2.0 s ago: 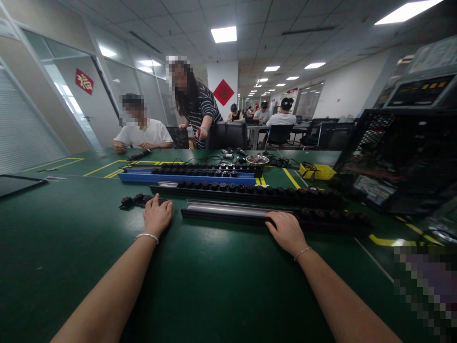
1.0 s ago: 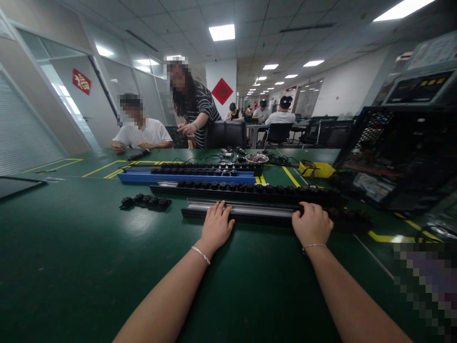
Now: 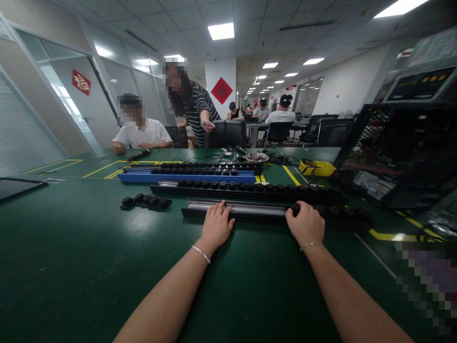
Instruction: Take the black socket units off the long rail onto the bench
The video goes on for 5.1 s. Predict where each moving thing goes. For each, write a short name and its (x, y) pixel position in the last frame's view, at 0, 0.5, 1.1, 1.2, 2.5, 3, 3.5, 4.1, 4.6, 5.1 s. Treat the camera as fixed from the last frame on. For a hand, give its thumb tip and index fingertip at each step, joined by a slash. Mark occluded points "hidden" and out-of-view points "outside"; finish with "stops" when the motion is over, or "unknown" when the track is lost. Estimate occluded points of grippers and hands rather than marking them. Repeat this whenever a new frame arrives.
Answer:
black socket unit: (295, 209) (287, 209) (273, 208) (271, 208) (259, 206) (259, 206) (252, 206) (246, 206) (241, 205) (237, 204)
left hand: (233, 219)/(231, 208) (233, 219)/(232, 208) (239, 222)/(242, 208) (241, 224)/(248, 210) (257, 220)/(268, 209) (257, 220)/(267, 209) (252, 222)/(259, 208) (256, 220)/(254, 207) (248, 214)/(247, 207) (243, 212)/(243, 206)
right hand: (292, 210)/(296, 204) (284, 210)/(286, 203) (277, 214)/(275, 204) (277, 215)/(274, 204) (278, 218)/(271, 206) (277, 222)/(270, 209) (277, 222)/(270, 210) (270, 219)/(270, 212) (268, 218)/(270, 213) (268, 219)/(270, 216)

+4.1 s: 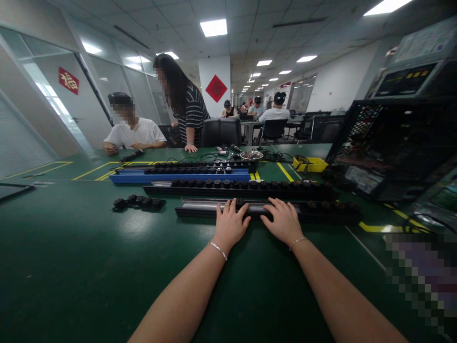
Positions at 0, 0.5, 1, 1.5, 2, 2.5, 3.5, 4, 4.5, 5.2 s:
black socket unit: (240, 203) (235, 203) (230, 202) (225, 201) (220, 201) (218, 201) (198, 200) (194, 200) (191, 200) (185, 199)
left hand: (250, 217)/(247, 204) (241, 211)/(241, 204) (237, 209)/(237, 203) (232, 208)/(233, 203) (226, 206)/(229, 203) (223, 207)/(226, 203) (203, 206)/(206, 202) (199, 205)/(202, 202) (194, 205)/(197, 202) (188, 204)/(191, 202)

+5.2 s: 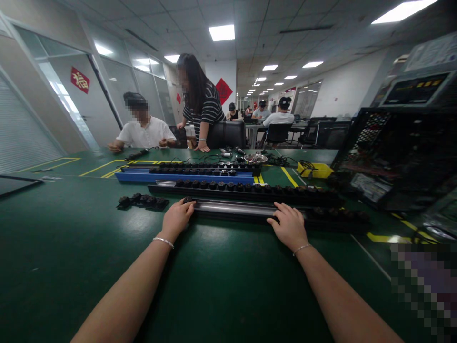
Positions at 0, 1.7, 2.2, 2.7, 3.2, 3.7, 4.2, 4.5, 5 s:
black socket unit: (189, 200) hidden (161, 199) stops
black socket unit: (318, 213) (318, 213) (318, 213) (317, 213) (316, 213) (316, 212) (310, 212) (306, 211) (303, 211)
right hand: (269, 218)/(272, 220) (270, 218)/(274, 221) (269, 218)/(273, 220) (298, 210)/(300, 203) (309, 213)/(318, 203) (312, 213)/(316, 208) (306, 211)/(310, 209) (302, 212)/(306, 208) (297, 211)/(303, 207)

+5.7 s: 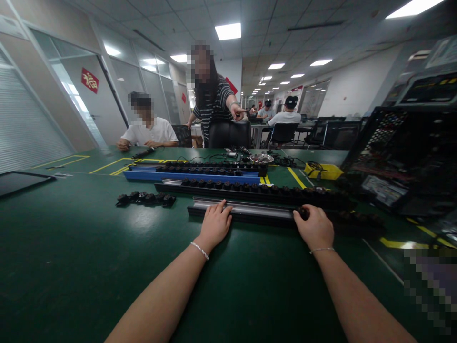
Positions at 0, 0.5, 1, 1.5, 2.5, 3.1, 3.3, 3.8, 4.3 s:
black socket unit: (304, 212) (299, 212) (294, 212) (291, 211) (278, 210) (269, 210) (268, 209) (270, 208) (264, 208)
left hand: (231, 216)/(233, 208) (230, 216)/(233, 208) (230, 216)/(233, 208) (231, 216)/(233, 208) (231, 216)/(233, 207) (251, 226)/(262, 214) (261, 225)/(273, 214) (271, 222)/(277, 210) (265, 224)/(271, 209)
right hand: (296, 211)/(302, 208) (291, 211)/(296, 207) (290, 213)/(292, 207) (287, 213)/(289, 207) (281, 215)/(282, 208) (280, 217)/(275, 210) (283, 218)/(279, 207) (285, 223)/(278, 211) (284, 222)/(277, 214)

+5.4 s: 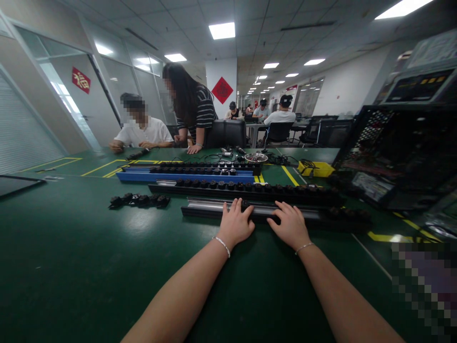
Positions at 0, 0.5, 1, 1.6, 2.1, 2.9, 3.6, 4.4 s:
black socket unit: (245, 205) (241, 205) (236, 204) (230, 204) (226, 203) (217, 201) (209, 201) (200, 201)
left hand: (252, 221)/(253, 207) (250, 219)/(249, 206) (243, 217)/(244, 206) (237, 215)/(238, 205) (233, 214)/(234, 205) (222, 212)/(224, 204) (215, 211)/(217, 204) (205, 210)/(208, 203)

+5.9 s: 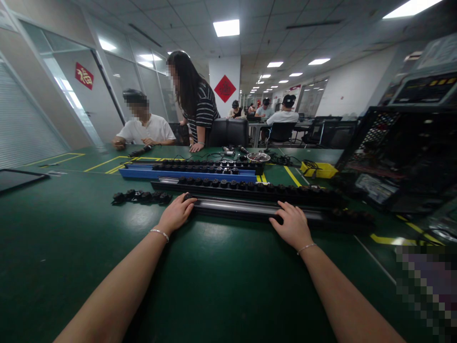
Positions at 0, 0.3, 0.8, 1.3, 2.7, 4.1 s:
black socket unit: (191, 197) (186, 197) (176, 198) (173, 197) stops
black socket unit: (336, 214) (336, 214) (336, 214) (336, 214) (329, 212) (326, 212)
left hand: (192, 205)/(196, 200) (188, 205)/(192, 199) (182, 203)/(185, 200) (180, 203)/(182, 199) (224, 208)/(224, 199) (223, 209)/(223, 202)
right hand: (271, 218)/(275, 218) (271, 218)/(275, 218) (272, 218)/(275, 219) (272, 219)/(275, 218) (315, 208)/(327, 199) (318, 212)/(328, 206)

